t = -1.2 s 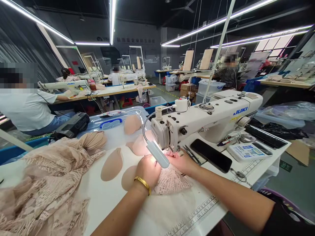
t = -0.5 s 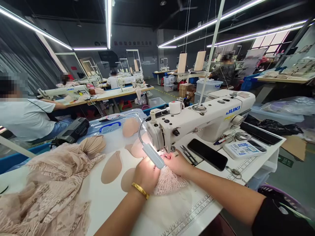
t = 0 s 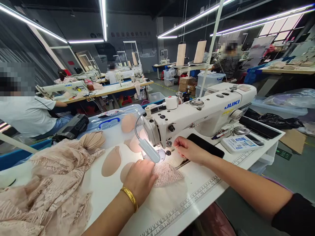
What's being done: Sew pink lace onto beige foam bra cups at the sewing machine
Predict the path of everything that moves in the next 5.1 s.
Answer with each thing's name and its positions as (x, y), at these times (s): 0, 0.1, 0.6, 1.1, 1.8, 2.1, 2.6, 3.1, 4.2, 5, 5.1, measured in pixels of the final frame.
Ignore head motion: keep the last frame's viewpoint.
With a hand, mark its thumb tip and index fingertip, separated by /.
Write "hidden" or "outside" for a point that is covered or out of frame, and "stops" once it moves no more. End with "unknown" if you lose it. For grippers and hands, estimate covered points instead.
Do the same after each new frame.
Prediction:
pink lace bra piece: (166, 176) (164, 177) (162, 189) (164, 193) (140, 228) (136, 228) (145, 175) (150, 181) (153, 176) (145, 175) (145, 174)
beige foam bra cup: (127, 172) (127, 172) (127, 172) (127, 172) (127, 172) (127, 172) (142, 172) hidden hidden hidden hidden
left hand: (154, 172)/(152, 174) (153, 171)/(152, 177) (148, 215)/(158, 210) (156, 197)/(155, 208) (138, 203)/(137, 186) (135, 192)/(139, 194) (139, 171)/(143, 172) (144, 174)/(149, 179) (154, 172)/(156, 173) (156, 164)/(155, 166) (155, 163)/(156, 165)
right hand: (176, 150)/(175, 147) (178, 152)/(176, 150) (179, 187)/(173, 179) (178, 186)/(174, 188) (173, 206)/(168, 218) (162, 198)/(158, 206) (159, 176)/(154, 182) (167, 169)/(161, 174) (167, 168)/(162, 174) (168, 163)/(167, 168) (168, 163)/(167, 168)

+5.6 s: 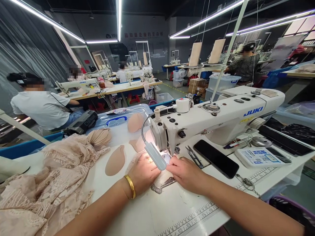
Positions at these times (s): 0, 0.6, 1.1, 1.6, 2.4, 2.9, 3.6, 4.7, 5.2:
pink lace bra piece: (140, 159) (139, 150) (130, 199) outside (155, 213) (183, 228) (181, 196) (171, 187) (167, 183)
beige foam bra cup: hidden hidden (136, 193) outside (157, 211) (172, 209) (172, 182) (168, 178) (166, 176)
left hand: (157, 168)/(163, 170) (150, 165)/(155, 168) outside/(170, 230) outside/(151, 210) (141, 206)/(150, 193) outside (163, 201)/(172, 204) (157, 185)/(157, 191) (156, 183)/(159, 184)
right hand: (178, 170)/(175, 176) (175, 169)/(171, 175) (150, 200)/(152, 175) (166, 204)/(155, 183) (166, 230)/(169, 182) (172, 190)/(166, 191) (177, 165)/(170, 171) (176, 164)/(171, 168) (178, 166)/(178, 174)

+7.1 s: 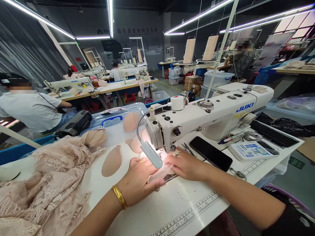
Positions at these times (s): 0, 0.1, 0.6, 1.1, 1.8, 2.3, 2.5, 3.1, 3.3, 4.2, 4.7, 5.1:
pink lace bra piece: (161, 170) (160, 174) (160, 176) (160, 173) (160, 172) (161, 171) (161, 172) (163, 172) (160, 170) (154, 168) (139, 153) (129, 163)
beige foam bra cup: (160, 172) (157, 177) (158, 180) (158, 175) (159, 173) (160, 172) (159, 173) (163, 173) (160, 170) (156, 171) (141, 153) (130, 165)
left hand: (161, 178)/(157, 181) (160, 187)/(160, 181) (153, 179)/(159, 184) (147, 174)/(159, 174) (147, 175)/(156, 173) (148, 175)/(159, 172) (148, 176)/(158, 172) (154, 176)/(161, 173) unknown
right hand: (172, 167)/(168, 169) (177, 164)/(173, 169) (168, 166)/(167, 170) (169, 162)/(167, 165) (171, 159)/(170, 164) (171, 155)/(170, 159) (172, 156)/(170, 159) (171, 160)/(169, 164) (171, 171)/(169, 176) (170, 161)/(168, 166) (170, 161)/(171, 167) (170, 161)/(167, 165)

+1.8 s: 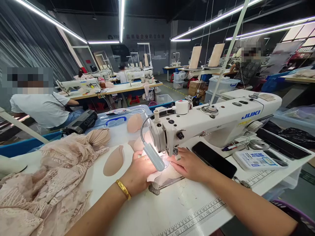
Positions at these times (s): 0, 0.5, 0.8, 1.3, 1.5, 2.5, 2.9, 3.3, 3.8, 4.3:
pink lace bra piece: (161, 174) (162, 174) (162, 174) (164, 175) (161, 173) (156, 170) (141, 154) (131, 164) (140, 164) (140, 163)
beige foam bra cup: (160, 176) (161, 175) (161, 176) (164, 176) (161, 173) (157, 174) (143, 154) (132, 165) (140, 165) (140, 165)
left hand: (147, 177)/(157, 175) (149, 176)/(160, 175) (149, 178)/(159, 175) (155, 178)/(162, 176) unknown
right hand: (172, 162)/(172, 167) (173, 159)/(172, 162) (173, 159)/(172, 162) (173, 163)/(171, 167) (172, 174)/(170, 180) (172, 164)/(170, 169) (172, 164)/(172, 170) (172, 164)/(168, 169) (171, 164)/(168, 165) (172, 164)/(168, 166)

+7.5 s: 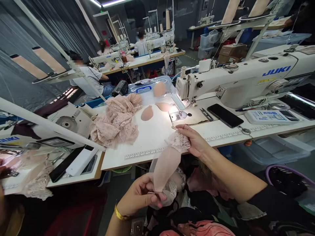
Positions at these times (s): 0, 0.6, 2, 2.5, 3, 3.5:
pink lace bra piece: (170, 164) (170, 164) (168, 177) (168, 138) (158, 141) (167, 145)
beige foam bra cup: (166, 167) (166, 166) (170, 177) hidden hidden hidden
metal thread snips: (206, 114) (206, 114) (206, 114) (206, 114) (199, 112) (176, 129)
left hand: (158, 199)/(163, 181) (154, 193)/(160, 174) (123, 114)/(121, 115) (166, 131)/(165, 127) (165, 125)/(169, 130) (180, 125)/(180, 125)
right hand: (177, 131)/(177, 128) (183, 135)/(182, 132) unknown

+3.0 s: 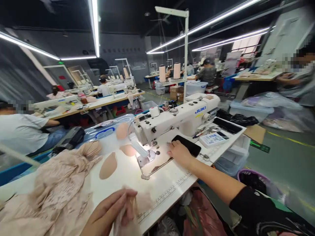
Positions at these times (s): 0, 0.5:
pink lace bra piece: (129, 213) (142, 215)
metal thread snips: (170, 147) (149, 180)
left hand: (129, 196)/(139, 194) (148, 187)/(151, 178)
right hand: (170, 150)/(168, 150) (150, 182)/(153, 183)

